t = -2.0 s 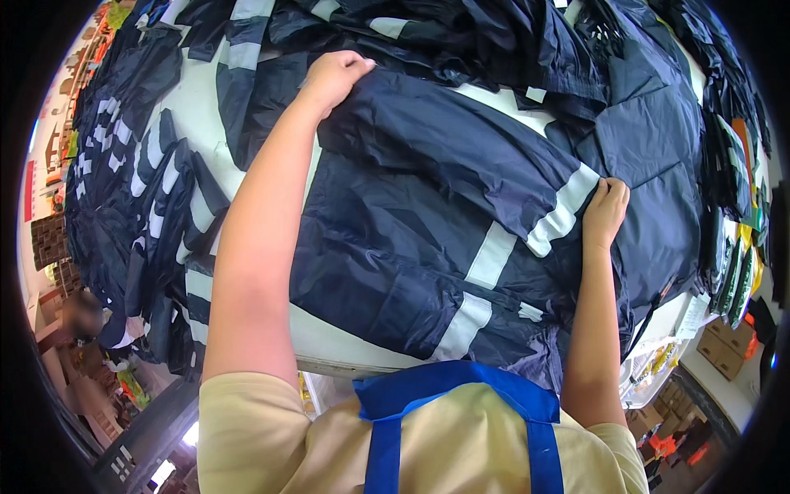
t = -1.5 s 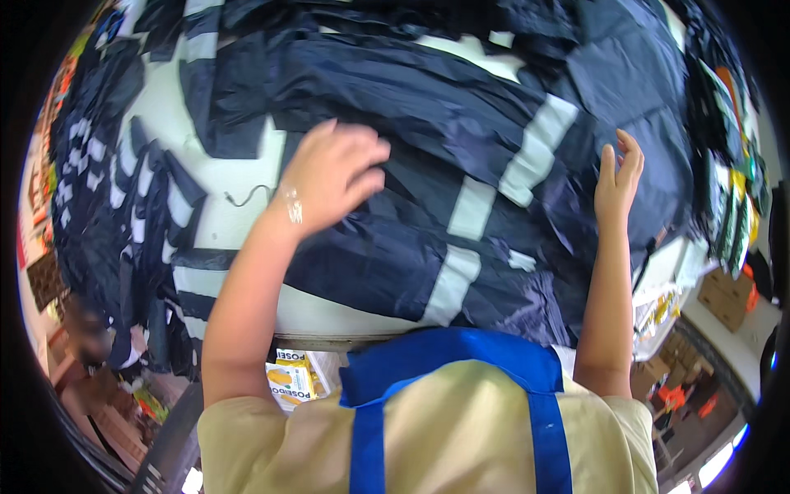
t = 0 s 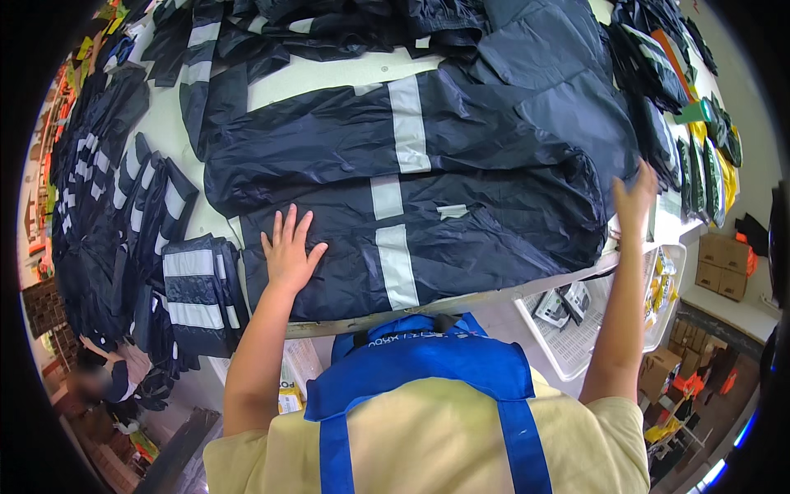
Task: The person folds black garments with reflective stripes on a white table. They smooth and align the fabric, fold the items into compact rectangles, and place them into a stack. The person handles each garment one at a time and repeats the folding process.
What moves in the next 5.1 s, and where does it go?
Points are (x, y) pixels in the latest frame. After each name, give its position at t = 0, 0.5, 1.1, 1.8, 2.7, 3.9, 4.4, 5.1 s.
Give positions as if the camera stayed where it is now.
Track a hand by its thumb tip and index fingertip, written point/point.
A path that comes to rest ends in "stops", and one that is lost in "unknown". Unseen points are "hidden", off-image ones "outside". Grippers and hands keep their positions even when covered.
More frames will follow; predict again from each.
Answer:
dark rain jacket with reflective stripes: (407, 204) (404, 208) (404, 206) (388, 210) (392, 206) (397, 210) (409, 210) (395, 201)
left hand: (323, 245)/(309, 214) (269, 209)/(253, 213) (263, 194)/(268, 183) (240, 132)/(246, 131) (249, 145)/(246, 145) (267, 123)/(270, 102) (267, 123)/(267, 111) (262, 134)/(261, 118)
right hand: (611, 188)/(635, 165) (517, 151)/(514, 123) (454, 90)/(442, 83) (458, 93)/(466, 83) (447, 84)/(459, 86) (453, 89)/(457, 74) (549, 186)/(548, 143) (474, 115)/(477, 93)

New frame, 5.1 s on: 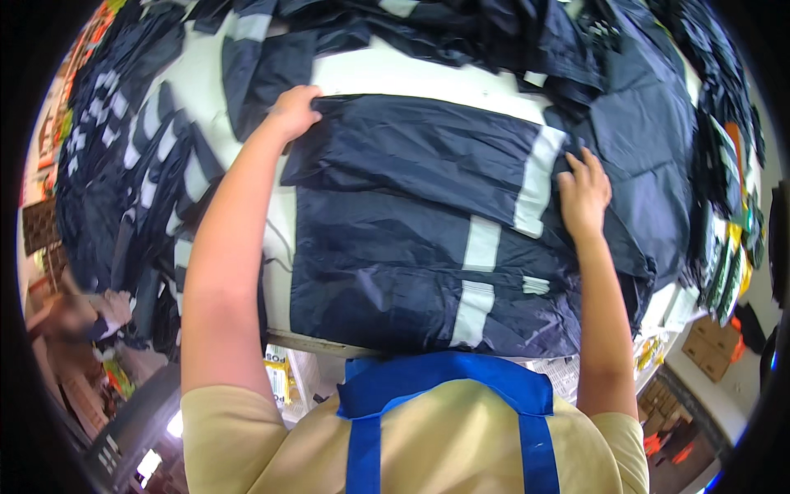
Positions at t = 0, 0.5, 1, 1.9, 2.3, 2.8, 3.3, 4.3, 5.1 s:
dark rain jacket with reflective stripes: (451, 228) (445, 241) (463, 289) (478, 248) (471, 228) (454, 228) (457, 212) (477, 294) (477, 294)
left hand: (316, 117)/(318, 97) (294, 130)/(297, 120) (329, 322)/(326, 299) (372, 252)/(370, 235) (392, 248)/(390, 211) (387, 155)/(385, 114) (346, 79)/(361, 64) (357, 272)/(358, 238) (340, 255)/(331, 223)
right hand: (565, 175)/(575, 153) (597, 183)/(594, 169) (529, 344)/(527, 342) (537, 283)/(539, 264) (541, 253)/(552, 235) (548, 191)/(565, 157) (577, 152)/(570, 124) (615, 310)/(620, 284) (430, 315)/(443, 275)

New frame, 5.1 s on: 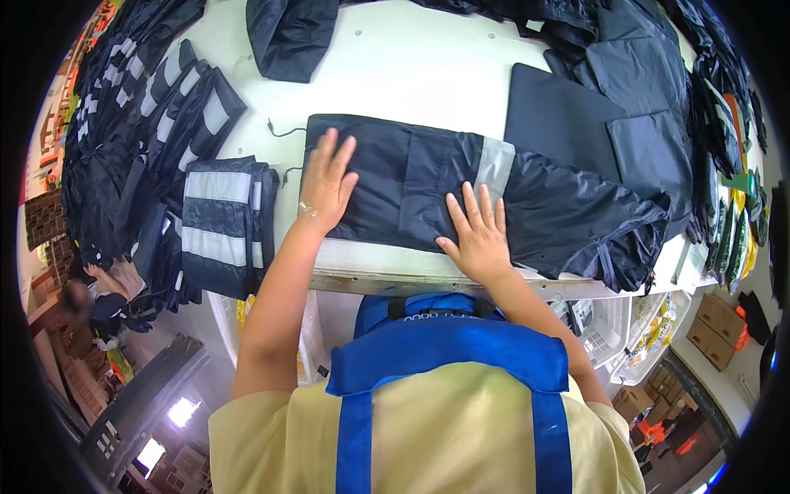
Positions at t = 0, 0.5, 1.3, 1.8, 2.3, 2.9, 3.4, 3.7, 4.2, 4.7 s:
dark rain jacket with reflective stripes: (481, 191) (477, 198) (509, 200) (509, 200) (509, 200) (509, 200) (509, 200) (587, 231) (663, 201) (527, 201)
folded dark rain pants with reflective stripes: (222, 225) (222, 225) (222, 225) (232, 217) (194, 249) (466, 185) (466, 185) (466, 185) (515, 219) hidden
left hand: (351, 174)/(345, 141) (370, 200)/(363, 156) (270, 229)/(220, 213) (234, 264)/(233, 263) (248, 268)/(166, 243) (522, 228)/(529, 191) (493, 226)/(506, 177) (510, 242)/(545, 226) (541, 229)/(556, 191) (458, 214)/(475, 186)
right hand: (440, 240)/(453, 197) (406, 157)/(402, 142) (481, 187)/(489, 148) unknown

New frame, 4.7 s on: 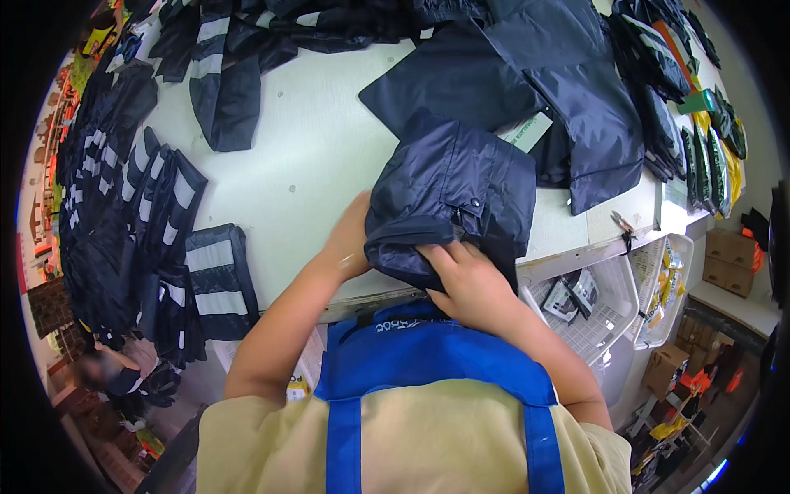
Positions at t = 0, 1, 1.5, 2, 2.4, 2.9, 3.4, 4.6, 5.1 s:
dark rain jacket with reflective stripes: (451, 198) (441, 219) (437, 226) (433, 218) (435, 229) (429, 192) (474, 214) (565, 227) (493, 240)
dark zippered storage pouch: (454, 84) (454, 84) (454, 84) (454, 84) (454, 84) (454, 84) (454, 84) (444, 110) (412, 153)
left hand: (392, 228)/(400, 199) (388, 251)/(386, 246) (380, 244)/(382, 237) (400, 240)/(396, 223) (378, 214)/(367, 207) (431, 239)/(427, 222) (446, 254)/(451, 236) (464, 179)/(471, 161) (408, 223)/(436, 200)
right hand: (442, 286)/(428, 248) (485, 275)/(472, 271) (503, 269)/(479, 262) (467, 210)/(503, 182) (463, 234)/(484, 226) (473, 200)/(486, 163) (468, 265)/(507, 222) (560, 257)/(586, 219) (507, 258)/(517, 197)

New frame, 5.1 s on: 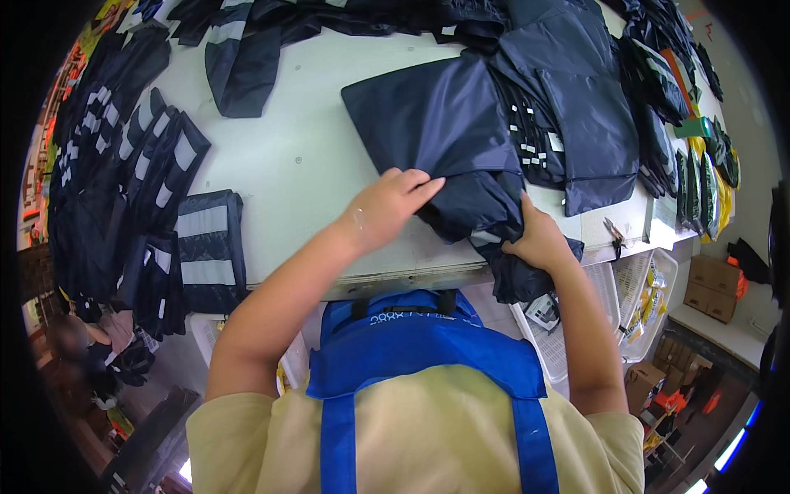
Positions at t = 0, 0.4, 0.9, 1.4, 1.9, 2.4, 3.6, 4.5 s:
dark rain jacket with reflective stripes: (494, 228) (497, 252) (516, 213) (455, 221) (445, 236) (429, 237) (355, 203) (408, 199)
dark zippered storage pouch: (432, 130) (493, 120) (524, 109) (457, 135) (421, 138) (393, 135) (388, 177) (360, 198)
left hand: (415, 202)/(445, 182) (419, 223)/(424, 180) (437, 216)/(457, 188) (407, 244)/(422, 216) (429, 210)/(435, 199) (414, 231)/(410, 195) (326, 170)/(343, 168) (413, 211)/(408, 199)
right hand: (505, 249)/(518, 191) (492, 220)/(500, 189) (520, 171)/(514, 179) (482, 159)/(501, 136) (450, 170)/(446, 144) unknown

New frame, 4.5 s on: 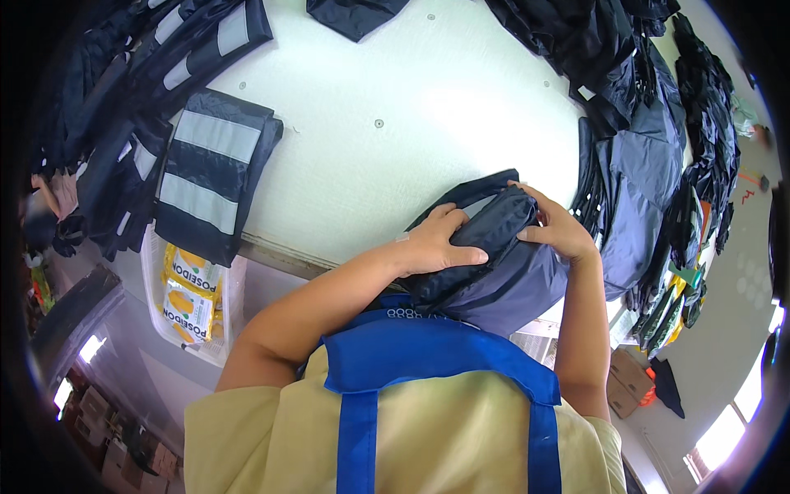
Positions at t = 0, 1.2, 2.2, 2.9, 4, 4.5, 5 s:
dark rain jacket with reflective stripes: (481, 241) (461, 258) (415, 243) hidden hidden hidden hidden
dark zippered storage pouch: (500, 272) (490, 279) (487, 255) (493, 247) (499, 245) (485, 251) (480, 251)
left hand: (483, 257)/(465, 224) (467, 197)/(463, 185) (381, 246)/(376, 235) (440, 242)/(435, 234) (418, 276)/(418, 269) (434, 290)/(428, 275) (469, 252)/(474, 200)
right hand: (517, 233)/(513, 185) (488, 235)/(506, 207) (408, 254)/(442, 202) (431, 243)/(447, 210) (423, 278)/(432, 278) (506, 166)/(522, 158) unknown

